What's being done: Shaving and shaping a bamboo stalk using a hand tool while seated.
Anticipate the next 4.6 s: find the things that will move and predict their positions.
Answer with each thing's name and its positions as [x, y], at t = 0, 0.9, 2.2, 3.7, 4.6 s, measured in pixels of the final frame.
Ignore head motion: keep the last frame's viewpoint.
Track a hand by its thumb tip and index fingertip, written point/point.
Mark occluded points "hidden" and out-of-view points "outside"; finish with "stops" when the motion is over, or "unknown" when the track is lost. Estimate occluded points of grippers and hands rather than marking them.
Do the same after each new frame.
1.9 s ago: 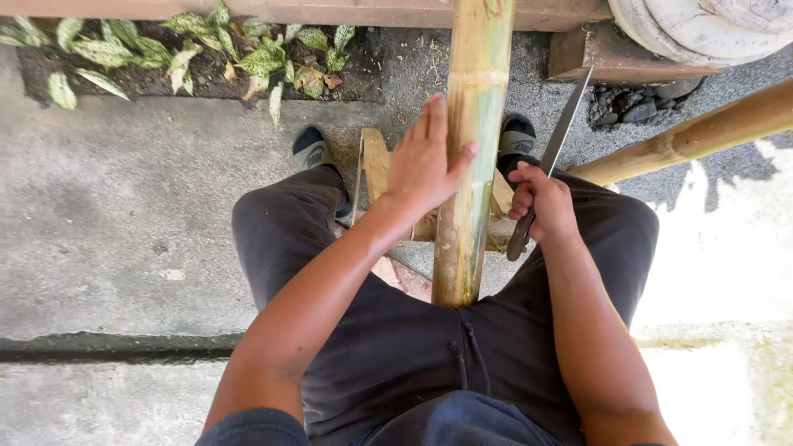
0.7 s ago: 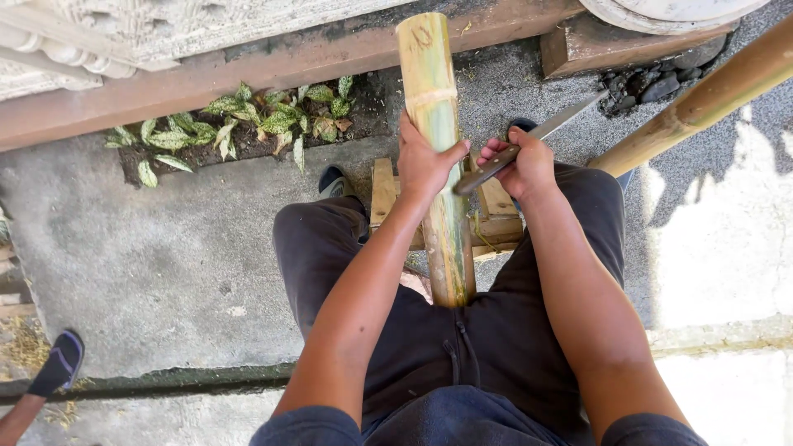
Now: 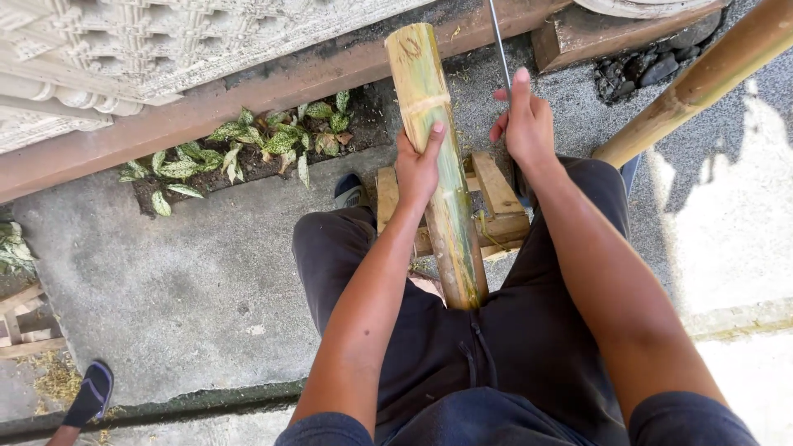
short scraped bamboo stalk: [437, 167] [436, 154] [442, 158] [448, 154] [448, 155]
knife with wooden handle: [509, 89] [444, 97] [448, 103] [451, 93] [451, 95]
left hand: [438, 127]/[418, 127] [431, 68]/[395, 62] [436, 63]/[396, 44] [449, 45]/[419, 58] [445, 43]/[419, 64]
right hand: [523, 73]/[495, 101] [430, 110]/[451, 77] [436, 116]/[455, 98] stops

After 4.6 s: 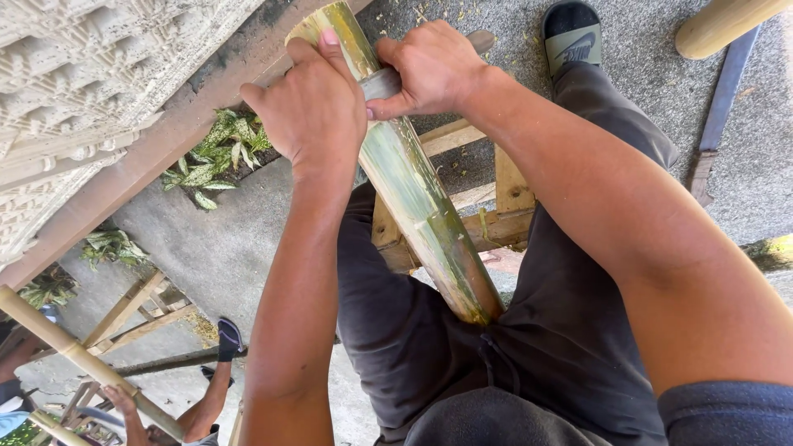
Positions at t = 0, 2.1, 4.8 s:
short scraped bamboo stalk: [399, 167] [419, 183] [427, 167]
knife with wooden handle: [378, 84] [391, 61] [377, 32]
left hand: [325, 34]/[314, 68] [343, 26]/[341, 71] [329, 24]/[323, 56]

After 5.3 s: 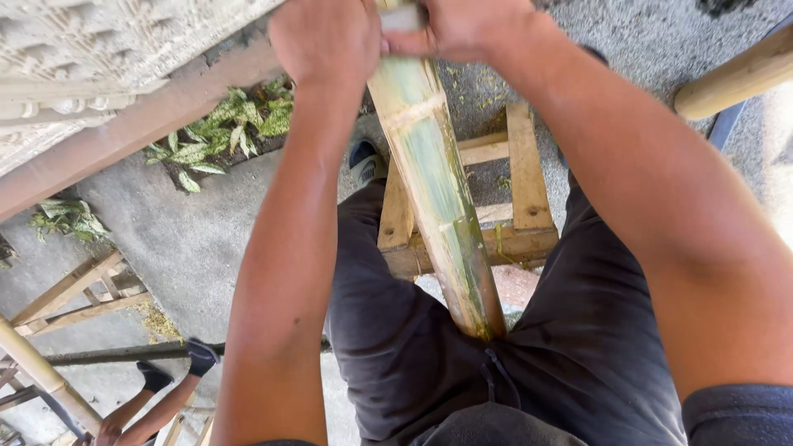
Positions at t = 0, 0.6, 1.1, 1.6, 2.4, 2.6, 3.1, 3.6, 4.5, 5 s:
short scraped bamboo stalk: [424, 151] [427, 174] [449, 191] [449, 196] [454, 217] [456, 218] [446, 192] [442, 209] [446, 197] [452, 200]
knife with wooden handle: [403, 17] [545, 60] [586, 168] [547, 175] [507, 122] [508, 126] [499, 141] [503, 314] [511, 309] [512, 308]
left hand: outside/[346, 18] [430, 109]/[335, 78] [408, 196]/[438, 188] [447, 224]/[445, 195] [469, 239]/[450, 207] [470, 233]/[450, 198] [459, 220]/[440, 191] [450, 315]/[426, 293] [468, 281]/[437, 264] [468, 280]/[439, 262]

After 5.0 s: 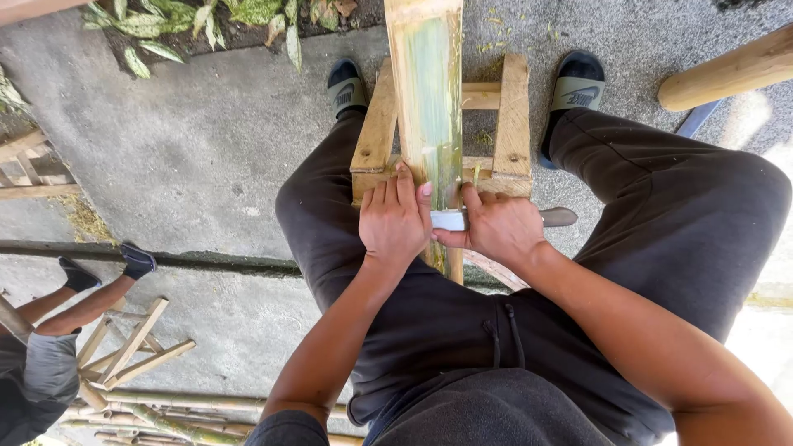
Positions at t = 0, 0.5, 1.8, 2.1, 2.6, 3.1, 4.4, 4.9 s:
short scraped bamboo stalk: [429, 99] [431, 102] [436, 115] [434, 116] [436, 108] [438, 106] [437, 120] [436, 118]
knife with wooden handle: [461, 221] [460, 210] [464, 202] [463, 199] [464, 196] [464, 192] [466, 170] [467, 171]
left hand: [427, 184]/[402, 162] [430, 177]/[408, 173] [433, 165]/[405, 148] [432, 164]/[403, 136] [433, 159]/[404, 135] [433, 156]/[406, 133] [434, 130]/[410, 139] [436, 134]/[412, 142]
right hand: [436, 237]/[471, 192] [434, 229]/[476, 195] [434, 218]/[484, 187] [433, 214]/[482, 185] [432, 217]/[484, 186] [433, 214]/[484, 183] [432, 186]/[485, 159] [433, 190]/[484, 159]

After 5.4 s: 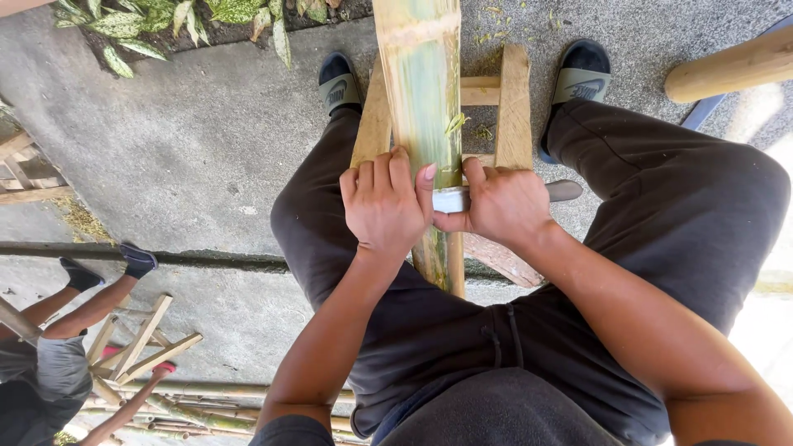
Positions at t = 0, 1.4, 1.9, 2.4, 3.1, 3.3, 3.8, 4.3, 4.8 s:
short scraped bamboo stalk: [425, 109] [430, 118] [428, 116] [426, 125] [420, 133] [420, 133] [431, 124] [434, 119] [440, 135]
knife with wooden handle: [461, 198] [467, 202] [465, 182] [466, 158] [563, 76] [566, 62] [557, 65] [549, 56] [581, 49]
left hand: [432, 162]/[401, 155] [436, 169]/[400, 152] [430, 145]/[397, 140] [432, 112]/[395, 120] [541, 260]/[522, 227] [509, 198]/[490, 164] [434, 127]/[381, 104] [474, 159]/[382, 121] [464, 194]/[407, 99]
right hand: [429, 215]/[479, 180] [438, 216]/[483, 181] [433, 200]/[481, 164] [431, 174]/[483, 130] [545, 67]/[533, 67] [554, 63]/[541, 50] [531, 68]/[523, 72] [522, 60]/[517, 64] [551, 57]/[544, 57]

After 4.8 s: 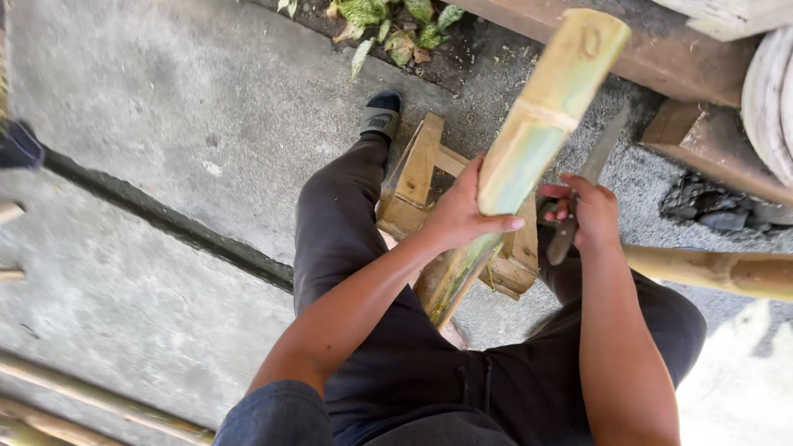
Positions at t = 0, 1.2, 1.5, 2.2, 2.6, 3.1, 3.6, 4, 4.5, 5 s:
short scraped bamboo stalk: [514, 180] [463, 160] [463, 156] [458, 151] [459, 155] [456, 159] [454, 160] [454, 167] [454, 169] [449, 173]
knife with wooden handle: [587, 183] [463, 202] [459, 202] [454, 197] [455, 196] [457, 185] [459, 180] [464, 176] [465, 171] [466, 162]
left hand: [521, 222]/[494, 149] [437, 157]/[442, 156] [434, 152]/[448, 134] [424, 145]/[435, 150] [426, 140]/[442, 139] [424, 129]/[446, 140] [426, 126]/[442, 150] [433, 123]/[444, 149] [430, 118]/[444, 149] [429, 104]/[441, 137]
right hand: [571, 179]/[560, 178] [433, 203]/[492, 189] [426, 201]/[488, 202] [424, 200]/[488, 206] [421, 197]/[484, 203] [423, 187]/[489, 195] [426, 184]/[493, 191] [429, 181]/[496, 191] [431, 178]/[498, 188] [436, 167]/[503, 180]

